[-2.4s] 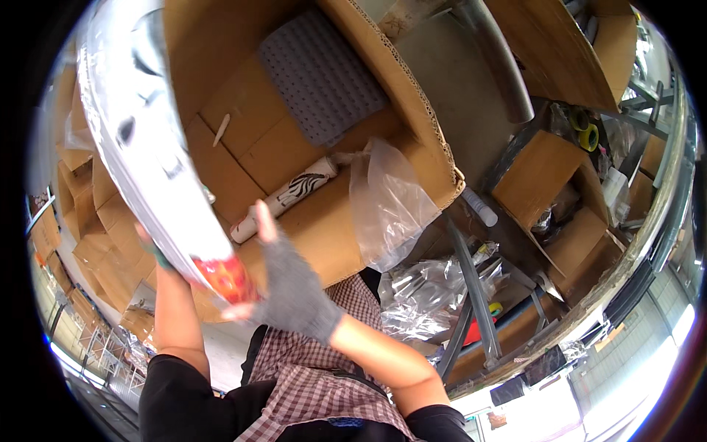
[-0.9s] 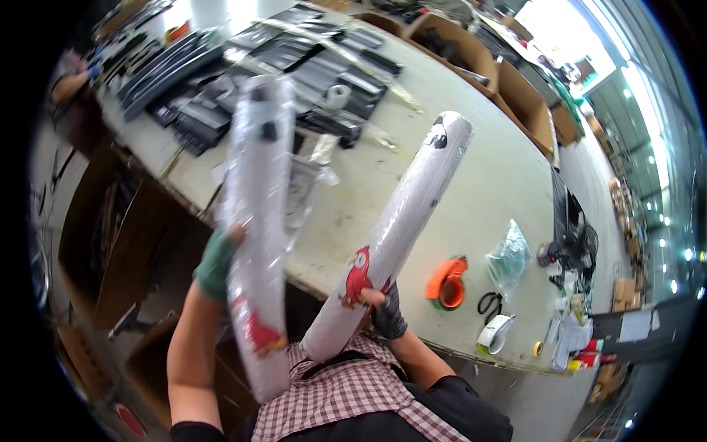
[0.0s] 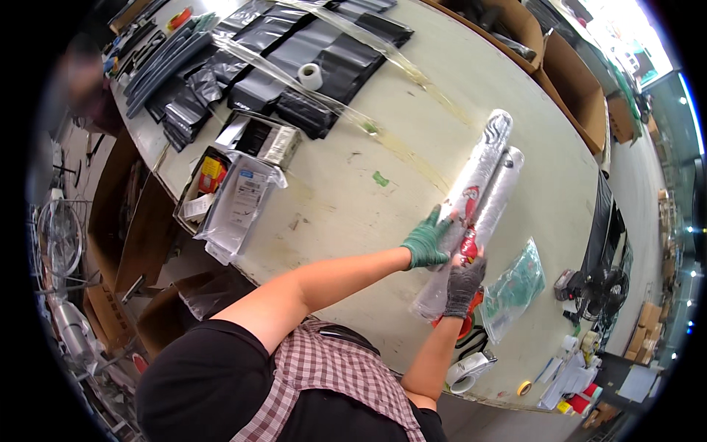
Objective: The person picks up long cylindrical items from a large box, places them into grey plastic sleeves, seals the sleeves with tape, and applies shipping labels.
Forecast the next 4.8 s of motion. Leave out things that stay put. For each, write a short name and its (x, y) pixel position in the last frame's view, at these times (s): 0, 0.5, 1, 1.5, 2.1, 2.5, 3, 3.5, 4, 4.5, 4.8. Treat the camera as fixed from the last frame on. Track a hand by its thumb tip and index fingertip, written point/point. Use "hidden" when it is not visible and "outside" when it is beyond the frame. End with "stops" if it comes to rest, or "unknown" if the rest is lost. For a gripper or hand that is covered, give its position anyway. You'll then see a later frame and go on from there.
white wrapped roll with zebra print: (464, 210) (442, 221) (446, 227) (446, 227) (430, 229) (388, 319) (361, 328) (363, 257) (364, 265) hidden hidden
white wrapped roll with panda print: (486, 221) (476, 235) stops
grey plastic sleeve: hidden (279, 59) (277, 58) (218, 188) (400, 184) (423, 146) (430, 147) (439, 109) (423, 143) (400, 183) (389, 187)
left hand: (443, 256)/(450, 210) (258, 98)/(257, 96) (229, 78)/(230, 73) (163, 289)/(168, 284) (332, 266)/(333, 268) (379, 213)/(381, 210) (392, 222)/(395, 219) (380, 167)/(386, 155) (361, 216)/(359, 214) (325, 266)/(329, 262) (324, 273)/(319, 275)
right hand: (456, 251)/(477, 239) (406, 258)/(430, 229) (382, 231)/(394, 215) (268, 94)/(267, 91) (401, 240)/(444, 226) (352, 391)/(389, 356) (335, 388)/(373, 360) (342, 301)/(372, 280) (391, 238)/(394, 235) (355, 294)/(362, 286) (350, 290)/(356, 281)

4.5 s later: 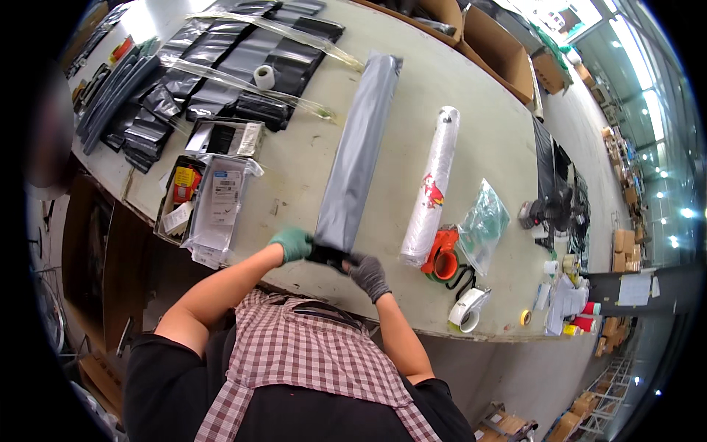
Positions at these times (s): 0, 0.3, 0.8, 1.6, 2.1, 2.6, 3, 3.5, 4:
small white packet: hidden hidden (184, 215) (185, 213) (187, 213) (293, 256) hidden hidden hidden
left hand: (310, 245)/(312, 242) (310, 252)/(305, 258) (182, 227)/(177, 215) (179, 219)/(178, 215) (185, 221)/(181, 208) (277, 264)/(277, 257) (331, 248)/(332, 241) (314, 245)/(311, 224) (333, 257)/(335, 252)
right hand: (345, 263)/(348, 256) (340, 258)/(343, 247) (314, 277)/(312, 275) (313, 277)/(312, 274) (310, 281)/(308, 275) (311, 263)/(301, 274) (337, 234)/(329, 233) (348, 253)/(359, 242) (344, 251)/(337, 251)

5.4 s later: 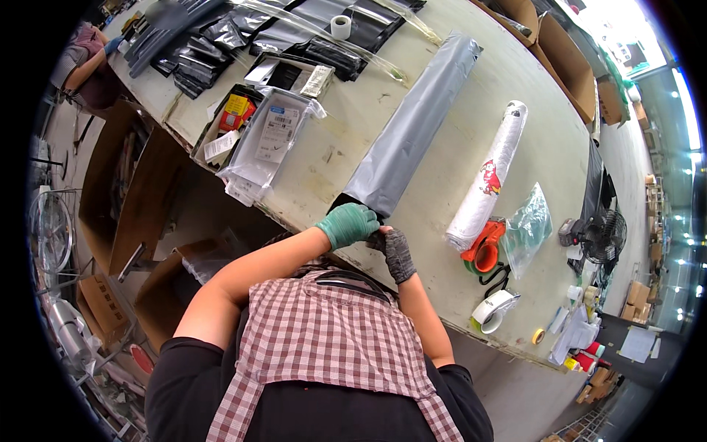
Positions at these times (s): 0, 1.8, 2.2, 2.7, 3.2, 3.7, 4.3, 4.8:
grey plastic sleeve: (412, 129) (410, 117) (412, 123) (417, 115) (417, 131) (416, 127) (395, 144) (376, 130)
left hand: (367, 231)/(367, 227) (360, 229)/(359, 223) (312, 240)/(317, 234) (377, 177)/(397, 158) (337, 158)/(355, 172) (382, 177)/(389, 151) (268, 159)/(274, 151) (268, 153)/(266, 147)
right hand: (382, 224)/(369, 229) (370, 221)/(358, 225) (368, 225)/(359, 234) (377, 211)/(368, 196) (411, 187)/(411, 190) (409, 177)/(434, 167) (374, 175)/(406, 156) (336, 193)/(330, 188)

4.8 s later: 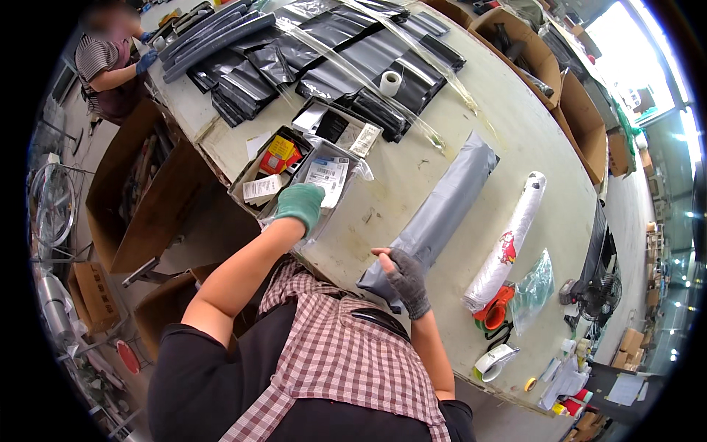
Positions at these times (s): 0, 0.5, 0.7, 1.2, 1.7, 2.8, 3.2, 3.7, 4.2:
grey plastic sleeve: (436, 219) (453, 217) (453, 217) (453, 217) (453, 217) (453, 217) (453, 217) (470, 238) (433, 279)
white shipping label: (326, 182) (418, 235) (438, 244) (440, 247) (407, 255) (414, 255) (439, 215) (449, 223) (400, 260)
white label backing paper: hidden hidden hidden hidden hidden (334, 264) (230, 327) hidden hidden
orange tape dispenser: (493, 309) (493, 309) (493, 309) (493, 309) (493, 309) (493, 309) (493, 309) (493, 309) (456, 340)
left hand: (316, 206)/(315, 199) (387, 273)/(382, 258) (381, 265)/(381, 259) (392, 264)/(389, 263) (395, 266)/(393, 270) (301, 277)/(299, 276) (213, 329)/(207, 323) (390, 276)/(402, 243) (341, 322)/(356, 281)
right hand: (384, 258)/(377, 251) (404, 241)/(394, 231) (420, 253)/(417, 245) (419, 256)/(419, 247) (407, 254)/(437, 229) (453, 247)/(433, 241) (393, 245)/(418, 225) (419, 304)/(425, 291) (435, 350)/(448, 349)

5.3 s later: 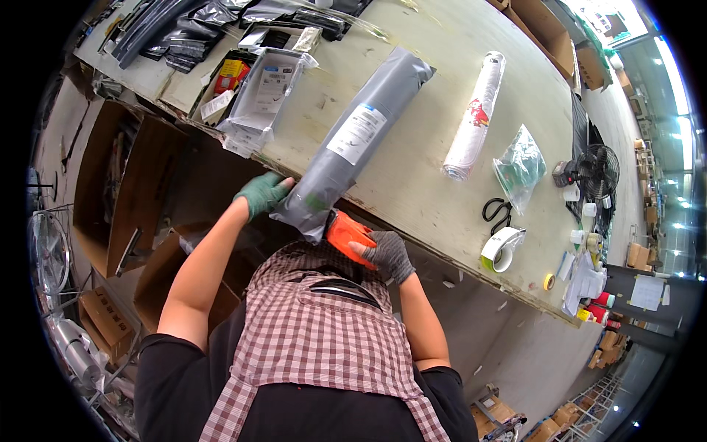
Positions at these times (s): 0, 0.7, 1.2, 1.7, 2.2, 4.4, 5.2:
grey plastic sleeve: (353, 140) (331, 121) (325, 126) (347, 127) (374, 202) hidden hidden
grey plastic sleeve: hidden hidden hidden hidden hidden outside (399, 64)
white shipping label: (357, 134) hidden hidden hidden (384, 202) hidden hidden
orange tape dispenser: (351, 238) (371, 244) (402, 254) (467, 218) stops
left hand: (286, 199)/(293, 178) (290, 215)/(271, 177) (284, 224)/(288, 200) (337, 234)/(343, 219) (351, 163)/(373, 171) (238, 1)/outside (329, 97)/(332, 89)
right hand: (351, 246)/(366, 244) (374, 248)/(386, 246) (417, 254)/(414, 254) (336, 208)/(340, 200) (390, 303)/(398, 276) (354, 87)/(354, 79) (419, 91)/(408, 86)

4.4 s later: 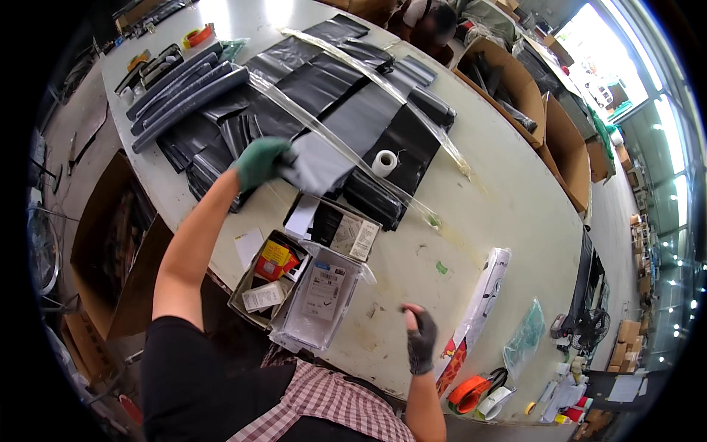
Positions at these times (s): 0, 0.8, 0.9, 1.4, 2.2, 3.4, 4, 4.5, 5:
white wrapped roll with panda print: (473, 320) (473, 320) (473, 320) (473, 320) (473, 320) (473, 320) (473, 320) (465, 338) (441, 399)
grey plastic sleeve: (342, 138) (451, 292) (465, 323) (456, 314) (442, 273) (448, 279) (440, 302) (458, 281) (461, 275)
clear plastic label tray: (318, 301) (318, 301) (318, 301) (318, 301) (318, 301) (326, 314) (321, 309) stops
left hand: (284, 162)/(286, 158) (389, 343)/(396, 346) (399, 354)/(403, 357) (375, 337)/(368, 326) (392, 341)/(397, 338) (401, 330)/(408, 321) (398, 353)/(403, 341) (411, 345)/(413, 337) (404, 324)/(407, 320)
right hand: (408, 317)/(407, 302) (458, 296)/(448, 288) (484, 313)/(475, 304) (466, 326)/(492, 303) (478, 251)/(485, 237) (348, 351)/(347, 349) (332, 346)/(321, 335) (448, 362)/(465, 345) (433, 437)/(431, 410)

